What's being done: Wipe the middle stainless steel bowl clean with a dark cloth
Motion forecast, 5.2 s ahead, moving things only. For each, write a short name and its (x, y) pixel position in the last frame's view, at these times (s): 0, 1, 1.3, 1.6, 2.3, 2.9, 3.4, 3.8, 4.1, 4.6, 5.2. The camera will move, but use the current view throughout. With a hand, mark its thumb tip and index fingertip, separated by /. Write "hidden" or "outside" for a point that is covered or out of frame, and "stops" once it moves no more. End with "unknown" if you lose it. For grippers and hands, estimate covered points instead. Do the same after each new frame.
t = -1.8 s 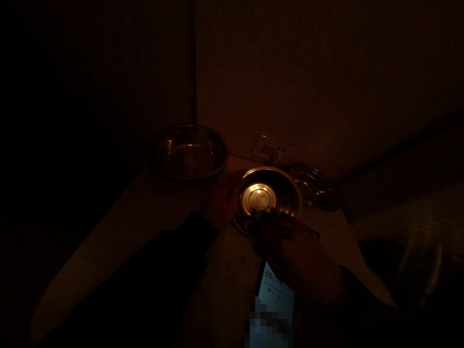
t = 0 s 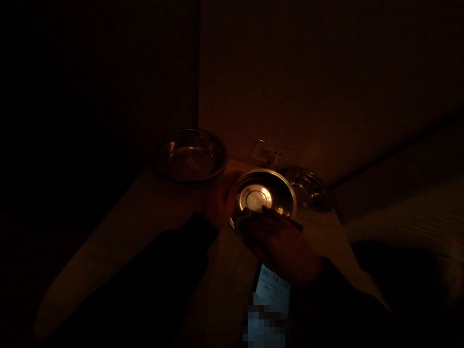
stainless steel bowl: (264, 202) (265, 202) (266, 203) (265, 200) (260, 192) (263, 198) (261, 196) (260, 197) stops
dark cloth: (255, 222) (255, 224) (254, 225) (250, 222) (241, 213) (254, 218) (253, 216) (247, 218) (249, 217) (241, 218) (245, 218)
left hand: (236, 184)/(243, 174) (239, 186)/(246, 174) (242, 186)/(250, 175) (238, 181)/(245, 177) (231, 179)/(236, 170) (234, 181)/(241, 173) (233, 182)/(240, 172) (235, 182)/(243, 172) (231, 181)/(239, 172) (229, 178)/(235, 169) (229, 178)/(236, 170)
right hand: (251, 241)/(239, 231) (259, 242)/(243, 227) (252, 243)/(239, 225) (242, 232)/(235, 215) (235, 221)/(228, 207) (251, 234)/(241, 228) (246, 232)/(236, 221) (242, 231)/(231, 219) (244, 231)/(233, 221) (234, 228)/(225, 215) (242, 234)/(231, 224)

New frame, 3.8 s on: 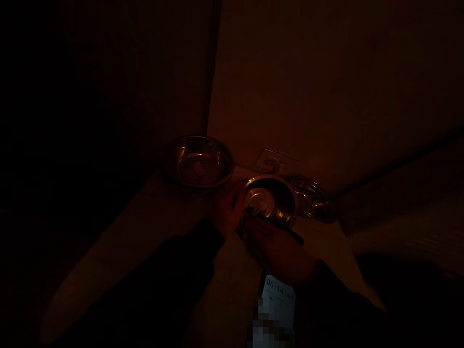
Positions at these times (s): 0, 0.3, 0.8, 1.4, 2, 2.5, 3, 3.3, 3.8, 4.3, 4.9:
dark cloth: (254, 226) (256, 225) (248, 226) (252, 226) (256, 223) (255, 219) (261, 223) (259, 223) (255, 223) (264, 221) (257, 220)
left hand: (243, 191)/(251, 181) (239, 190)/(247, 181) (237, 186)/(243, 177) (238, 187)/(244, 178) (239, 184)/(241, 177) (244, 185)/(244, 177) (249, 190)/(252, 179) (246, 190)/(249, 178) (245, 189)/(248, 177) (247, 191)/(251, 179) (240, 189)/(244, 177)
right hand: (249, 240)/(238, 226) (250, 240)/(240, 229) (241, 236)/(232, 222) (249, 242)/(238, 231) (249, 237)/(240, 228) (248, 231)/(241, 226) (256, 237)/(248, 233) (255, 236)/(244, 227) (247, 233)/(238, 226) (260, 239)/(251, 230) (249, 233)/(244, 222)

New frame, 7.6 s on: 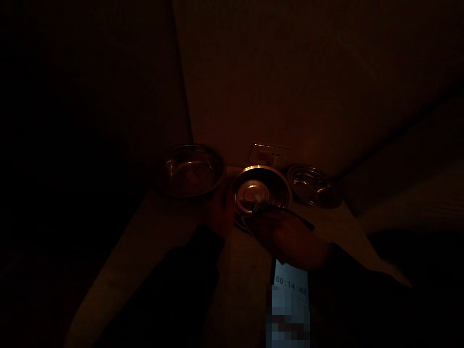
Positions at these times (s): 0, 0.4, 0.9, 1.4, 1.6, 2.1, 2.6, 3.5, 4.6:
dark cloth: (260, 215) (248, 218) (248, 220) (262, 216) (246, 219) (264, 214) (257, 215) (249, 225) (243, 222)
right hand: (258, 236)/(247, 232) (241, 230)/(233, 223) (241, 232)/(233, 227) (256, 236)/(250, 232) (237, 226)/(230, 215) (258, 234)/(252, 227) (257, 238)/(241, 225) (245, 229)/(242, 223) (239, 227)/(231, 210)

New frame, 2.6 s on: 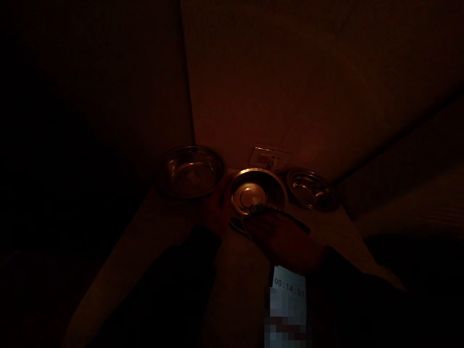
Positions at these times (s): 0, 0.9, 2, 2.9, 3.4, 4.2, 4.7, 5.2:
dark cloth: (257, 217) (249, 226) (243, 223) (241, 223) (245, 223) (249, 225) (241, 226) (259, 215)
right hand: (256, 239)/(240, 226) (245, 230)/(242, 224) (239, 228)/(231, 211) (238, 226)/(232, 216) (244, 231)/(236, 219) (247, 234)/(237, 223) (236, 221)/(232, 208) (258, 235)/(246, 223)

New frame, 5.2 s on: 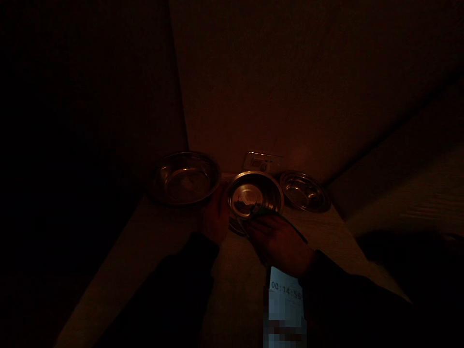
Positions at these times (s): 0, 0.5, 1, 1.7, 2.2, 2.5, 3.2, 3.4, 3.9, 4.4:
dark cloth: (255, 219) (254, 223) (240, 227) (237, 226) (242, 225) (242, 221) (245, 223) (240, 214) (241, 225) (241, 228)
right hand: (255, 239)/(243, 227) (251, 239)/(241, 228) (234, 229)/(230, 214) (232, 223)/(227, 209) (235, 229)/(232, 215) (237, 225)/(235, 208) (239, 226)/(235, 214) (237, 217)/(235, 204) (237, 226)/(234, 216) (237, 235)/(236, 225)

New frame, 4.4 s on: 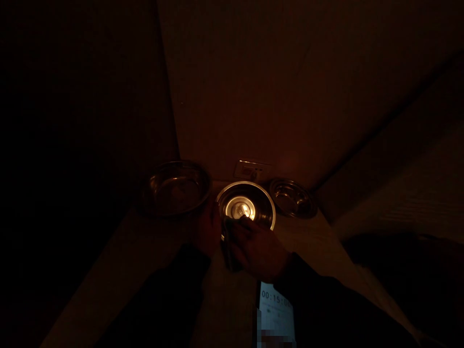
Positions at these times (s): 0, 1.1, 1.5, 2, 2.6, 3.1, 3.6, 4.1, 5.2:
dark cloth: (232, 238) (241, 237) (235, 234) (236, 235) (247, 231) (241, 237) (230, 242) (226, 241) (263, 231)
right hand: (228, 246)/(227, 235) (236, 246)/(235, 231) (227, 246)/(226, 229) (230, 247)/(227, 228) (248, 253)/(242, 236) (241, 254)/(229, 237) (231, 248)/(223, 238) (224, 247)/(218, 233) (265, 245)/(255, 238)

